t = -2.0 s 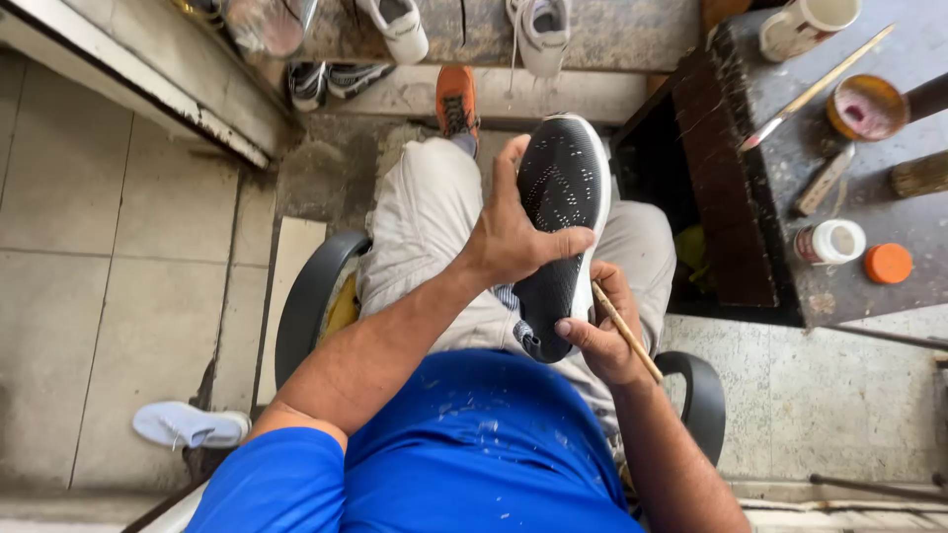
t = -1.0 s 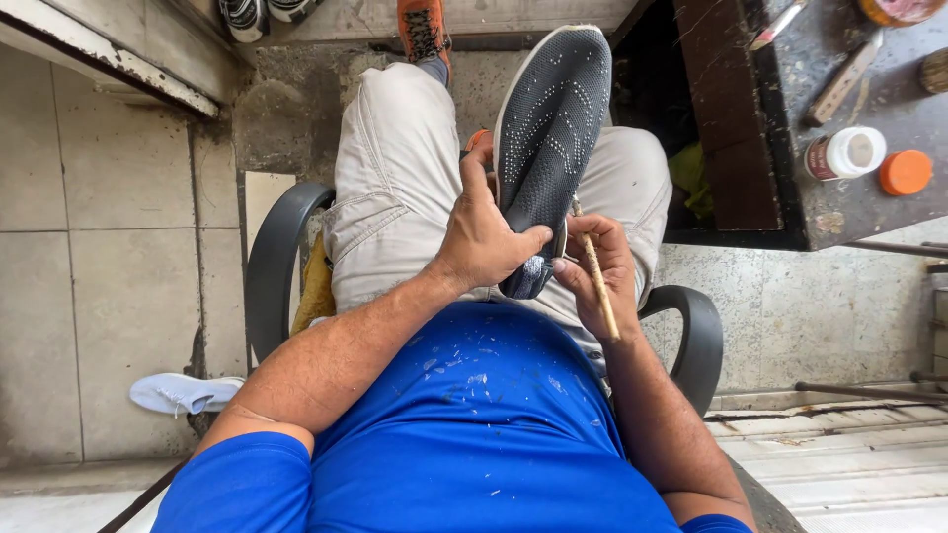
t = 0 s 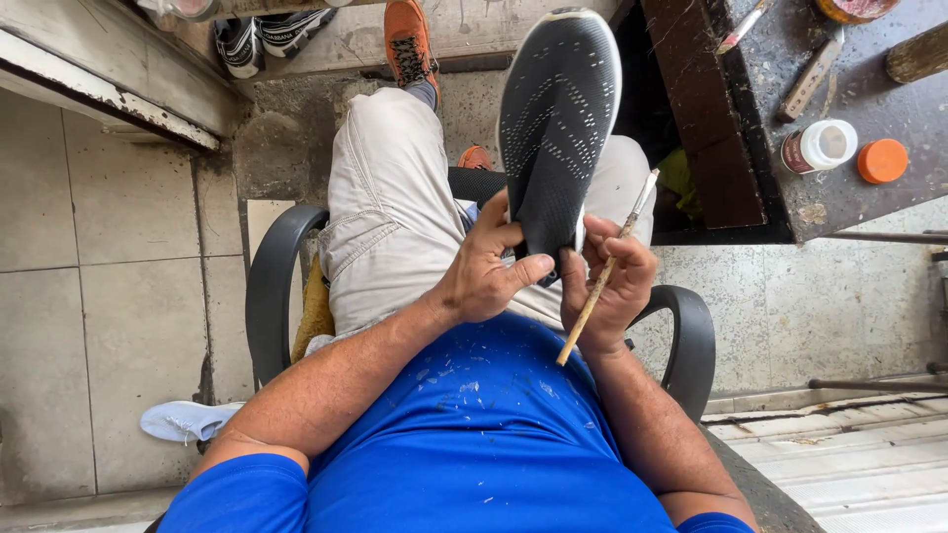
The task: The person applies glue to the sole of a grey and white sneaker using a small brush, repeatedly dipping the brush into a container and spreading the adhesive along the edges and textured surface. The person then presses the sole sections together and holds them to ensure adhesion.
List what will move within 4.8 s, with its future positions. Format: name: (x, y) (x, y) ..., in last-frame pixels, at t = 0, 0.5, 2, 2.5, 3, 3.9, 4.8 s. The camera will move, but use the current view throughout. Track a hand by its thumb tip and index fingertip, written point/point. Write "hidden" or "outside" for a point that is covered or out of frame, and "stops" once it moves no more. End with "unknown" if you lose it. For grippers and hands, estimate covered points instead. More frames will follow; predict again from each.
grey knit sneaker with white sole: (555, 141) (539, 146) (518, 162) (528, 156) (515, 168) (529, 167) (556, 194)
thin wooden-handled glue brush: (607, 268) (620, 264) (595, 267) (599, 256) outside outside (701, 319)
left hand: (551, 258)/(544, 249) (551, 239)/(534, 246) (540, 202)/(528, 207) (533, 198)/(516, 201) (524, 210)/(499, 215) (538, 201)/(518, 206) (542, 245)/(515, 250)
right hand: (566, 250)/(612, 245) (573, 246)/(617, 234) (556, 252)/(591, 238) (552, 242)/(582, 225) (900, 192)/(901, 178) (923, 151)/(937, 151) (620, 296)/(641, 297)

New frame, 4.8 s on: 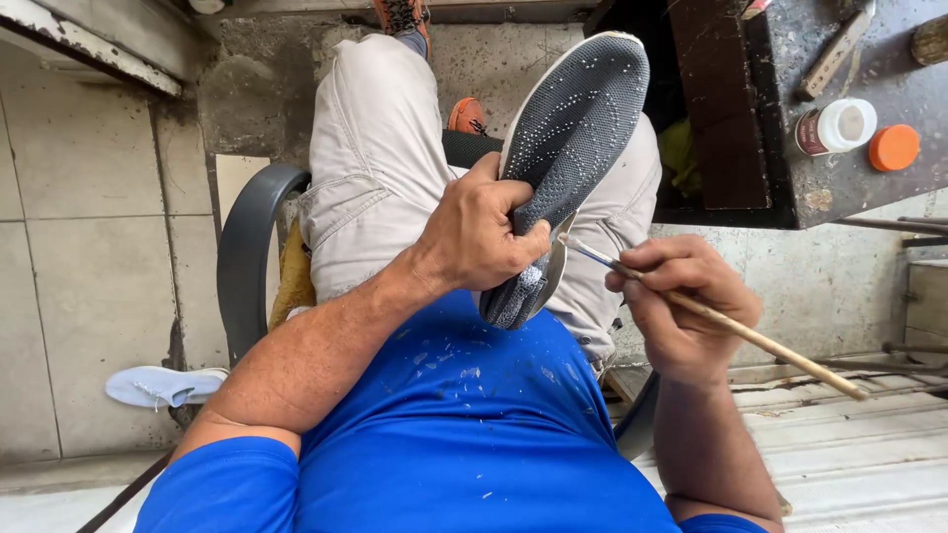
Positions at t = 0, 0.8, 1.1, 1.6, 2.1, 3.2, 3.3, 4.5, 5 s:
grey knit sneaker with white sole: (563, 170) (553, 177) (555, 177) (560, 181) (560, 195) (540, 193) stops
thin wooden-handled glue brush: (711, 315) (684, 335) (703, 339) (660, 346) (645, 367) (654, 344) (646, 351) (734, 326) (669, 324)
left hand: (544, 226)/(514, 230) (532, 235)/(502, 239) (532, 238)/(500, 240) (542, 239)/(508, 244) (540, 253)/(507, 252) (513, 252)/(490, 249) stops
right hand: (625, 285)/(649, 289) (602, 272)/(618, 290) (599, 286)/(617, 303) (597, 276)/(595, 296) (568, 295)/(564, 317) (572, 290)/(586, 307) (559, 300)/(573, 317) (628, 259)/(649, 278) (581, 268)/(600, 283)

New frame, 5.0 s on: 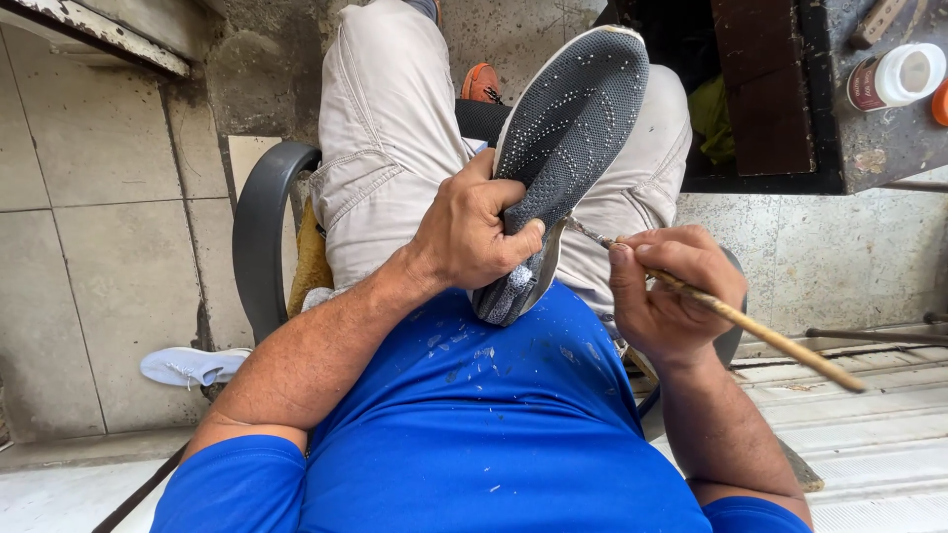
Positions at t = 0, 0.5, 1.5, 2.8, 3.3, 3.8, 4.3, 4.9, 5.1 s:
grey knit sneaker with white sole: (560, 163) (554, 162) (519, 179) (529, 158) (530, 159) (543, 157) (573, 164) (554, 164) (542, 165)
thin wooden-handled glue brush: (711, 302) (676, 339) outside (782, 264) (676, 281) (670, 316) (684, 337) (661, 327) (644, 335)
left hand: (540, 225)/(509, 227) (533, 227)/(506, 226) (514, 253)/(511, 241) (514, 234)/(498, 240) (512, 239)/(497, 244) (522, 243)/(509, 253) (521, 261)/(515, 254) (519, 251)/(509, 253) (514, 249)/(504, 254)
right hand: (613, 243)/(634, 259) (589, 266)/(606, 283) outside (809, 256)/(768, 262) (578, 260)/(592, 273) (583, 271)/(582, 291) (577, 271)/(591, 290) (577, 265)/(588, 283) (556, 291)/(567, 303)

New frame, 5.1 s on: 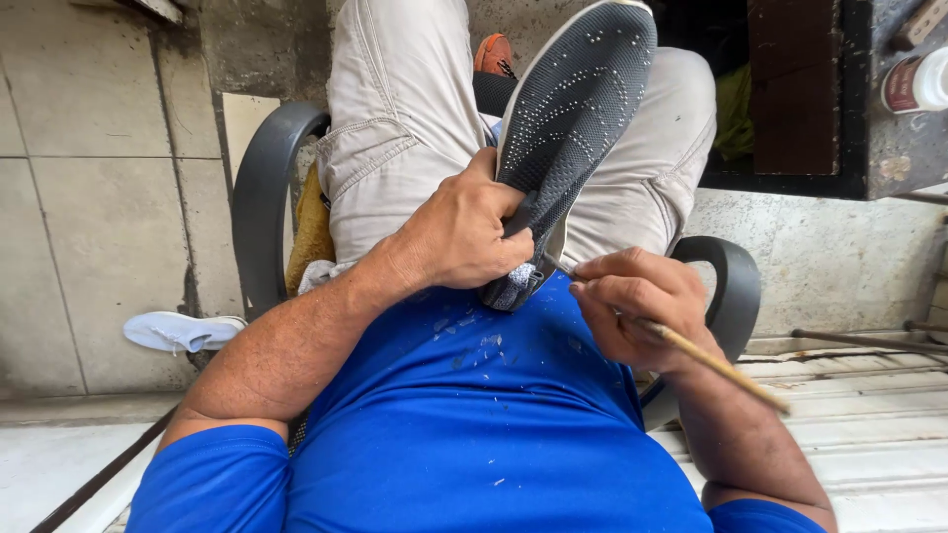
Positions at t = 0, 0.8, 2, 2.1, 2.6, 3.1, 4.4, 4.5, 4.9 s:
grey knit sneaker with white sole: (564, 148) (555, 143) (530, 154) (523, 159) (491, 125) (527, 132) (551, 157) stops
thin wooden-handled glue brush: (664, 332) (668, 332) outside outside outside outside (693, 279) (676, 286) (704, 251)
left hand: (529, 235)/(517, 239) (522, 227)/(504, 232) (534, 278)/(491, 264) (523, 279)/(503, 268) (497, 221)/(494, 202) (516, 216)/(495, 224) (510, 251)/(488, 257) (511, 251)/(489, 257) (517, 255)/(499, 253)
right hand: (573, 281)/(584, 295) (575, 281)/(583, 296) outside outside outside outside (567, 278)/(577, 289) (559, 293)/(566, 302) (574, 256)/(587, 265)

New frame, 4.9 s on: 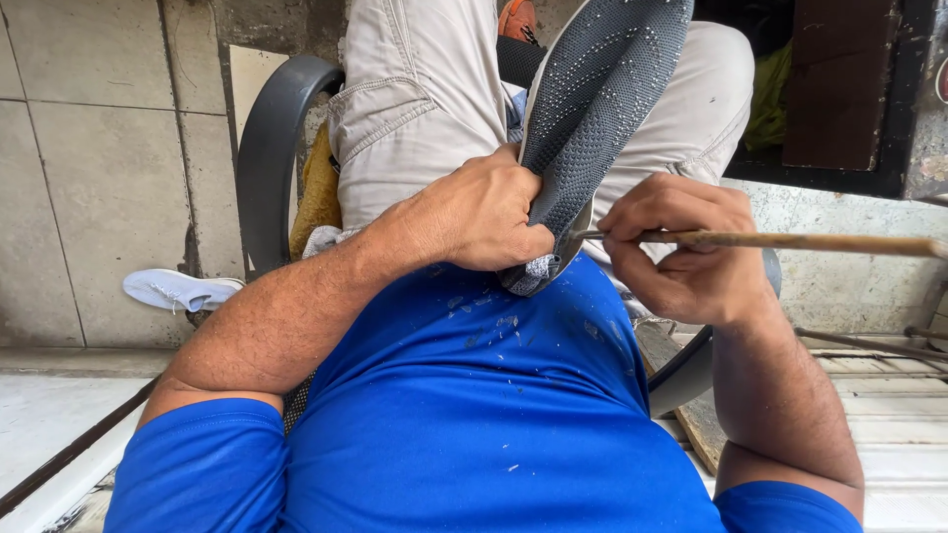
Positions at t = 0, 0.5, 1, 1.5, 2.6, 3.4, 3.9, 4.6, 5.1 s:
grey knit sneaker with white sole: (592, 130) (595, 137) (600, 131) (592, 135) (590, 134) (596, 138) (596, 124) (570, 123) (559, 124)
thin wooden-handled glue brush: (748, 240) (697, 253) (683, 270) (700, 236) (741, 242) (693, 229) (808, 271) (684, 312) (708, 261)
left hand: (540, 232)/(520, 228) (544, 231)/(527, 225) (544, 233)/(526, 225) (536, 225)/(517, 227) (535, 227)/(515, 230) (547, 230)/(528, 217) (548, 228)/(527, 210) (554, 219)/(526, 232) (532, 212)/(502, 228)
right hand: (604, 236)/(617, 246) (585, 266)/(591, 272) (578, 281)/(573, 282) (572, 274)/(591, 271) (586, 244)/(608, 249) (576, 254)/(592, 253) (650, 212)/(666, 228) (576, 246)/(589, 256) (604, 181)/(618, 198)

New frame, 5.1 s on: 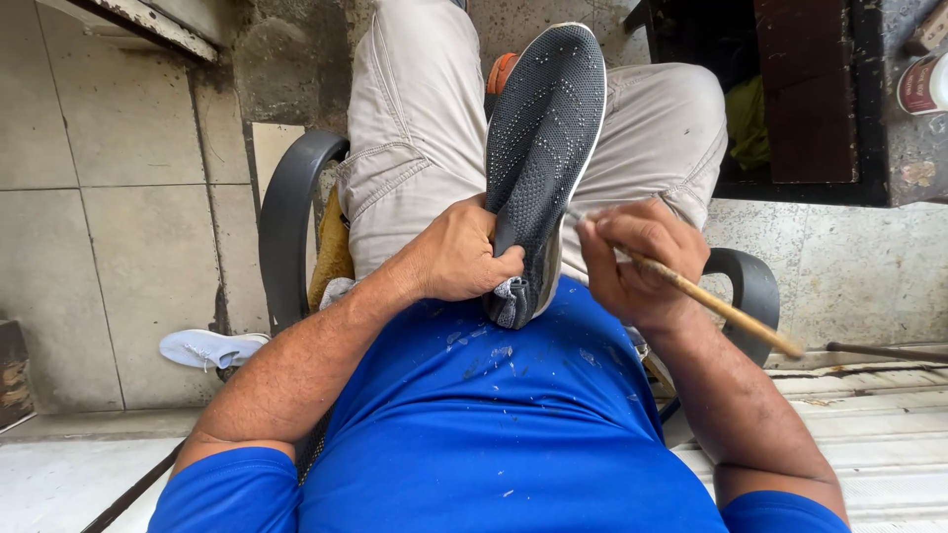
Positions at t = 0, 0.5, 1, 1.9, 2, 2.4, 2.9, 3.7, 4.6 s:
grey knit sneaker with white sole: (539, 170) (564, 165) (540, 161) (519, 159) (518, 157) (531, 154) (556, 159) stops
thin wooden-handled glue brush: (681, 283) (680, 195) (745, 187) outside outside outside (856, 275) (625, 313) (662, 340)
left hand: (523, 250)/(497, 267) (515, 255)/(521, 227) (527, 219)/(488, 235) (517, 207)/(506, 205) (519, 204)/(509, 202) (534, 199)/(526, 194) (554, 205)/(535, 214) (543, 208)/(521, 222) (541, 209)/(523, 223)
right hand: (579, 219)/(593, 232) (642, 257)/(616, 220) (681, 238)/(656, 232) outside outside outside (825, 282)/(824, 267) (588, 242)/(581, 256) (595, 284)/(592, 306)

